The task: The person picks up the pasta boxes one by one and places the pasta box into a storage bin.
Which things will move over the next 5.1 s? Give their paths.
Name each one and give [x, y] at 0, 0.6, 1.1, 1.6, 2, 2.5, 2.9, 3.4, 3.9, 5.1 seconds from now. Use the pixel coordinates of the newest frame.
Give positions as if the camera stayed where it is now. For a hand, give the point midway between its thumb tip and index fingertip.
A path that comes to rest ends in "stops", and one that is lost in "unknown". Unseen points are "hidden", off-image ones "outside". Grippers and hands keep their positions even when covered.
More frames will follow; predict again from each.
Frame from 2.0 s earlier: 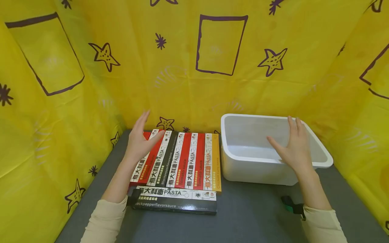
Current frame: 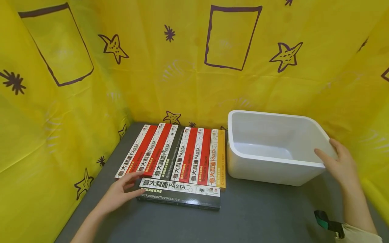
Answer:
black and white pasta box: [179, 194] [179, 194] [179, 194] [178, 196] [178, 197] [178, 197] [181, 197] [184, 185] [194, 158] [253, 133]
left hand: [141, 182] [145, 190] [147, 193] [147, 197] [147, 198] [146, 198] [148, 197] [145, 187] [152, 161] [219, 123]

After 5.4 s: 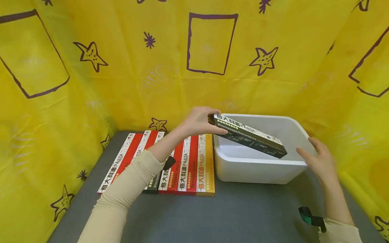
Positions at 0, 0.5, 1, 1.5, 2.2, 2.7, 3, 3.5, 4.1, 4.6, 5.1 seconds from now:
black and white pasta box: [250, 136] [257, 140] [256, 142] [250, 153] stops
left hand: [222, 125] [240, 130] [241, 133] [250, 126] [231, 117] [201, 127] [183, 133] [152, 148] [119, 161] [109, 169] [107, 179]

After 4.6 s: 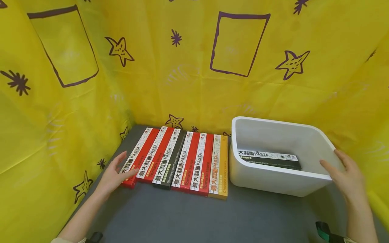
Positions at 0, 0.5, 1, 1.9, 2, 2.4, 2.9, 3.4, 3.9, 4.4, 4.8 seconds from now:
red and white pasta box: [140, 153] [140, 153] [141, 153] [142, 152] [142, 152] [141, 152] [139, 149] [135, 139] [153, 129] [175, 122] [196, 118]
left hand: [128, 161] [125, 170] [126, 173] [127, 174] [127, 174] [124, 173] [120, 163] [113, 153] [126, 144] [144, 135] [165, 130]

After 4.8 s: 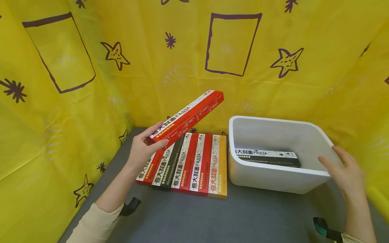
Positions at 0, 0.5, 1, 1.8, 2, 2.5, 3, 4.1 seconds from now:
red and white pasta box: [188, 119] [216, 124] [244, 141] [264, 151] [265, 153] [268, 156] hidden hidden
left hand: [161, 131] [188, 133] [217, 138] [251, 144] [258, 149] [266, 156] [262, 146] [201, 147]

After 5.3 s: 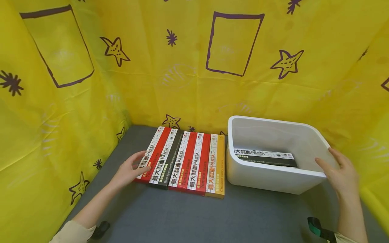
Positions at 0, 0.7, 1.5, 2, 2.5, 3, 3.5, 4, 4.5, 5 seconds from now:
red and white pasta box: [154, 153] [154, 153] [154, 152] [154, 152] [154, 152] [153, 152] [151, 150] [148, 147] [145, 144] [153, 134]
left hand: [144, 160] [142, 169] [145, 168] [142, 170] [143, 171] [142, 171] [136, 166] [133, 159] [127, 154] [132, 146]

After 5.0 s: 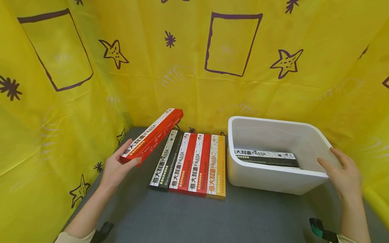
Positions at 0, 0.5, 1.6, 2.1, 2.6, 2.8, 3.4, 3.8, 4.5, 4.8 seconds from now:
red and white pasta box: [153, 136] [173, 127] [244, 134] [262, 142] [268, 147] [271, 148] [267, 156] stops
left hand: [132, 148] [146, 141] [217, 132] [244, 133] [257, 135] [259, 136] [251, 127] [232, 127] [196, 142] [180, 145]

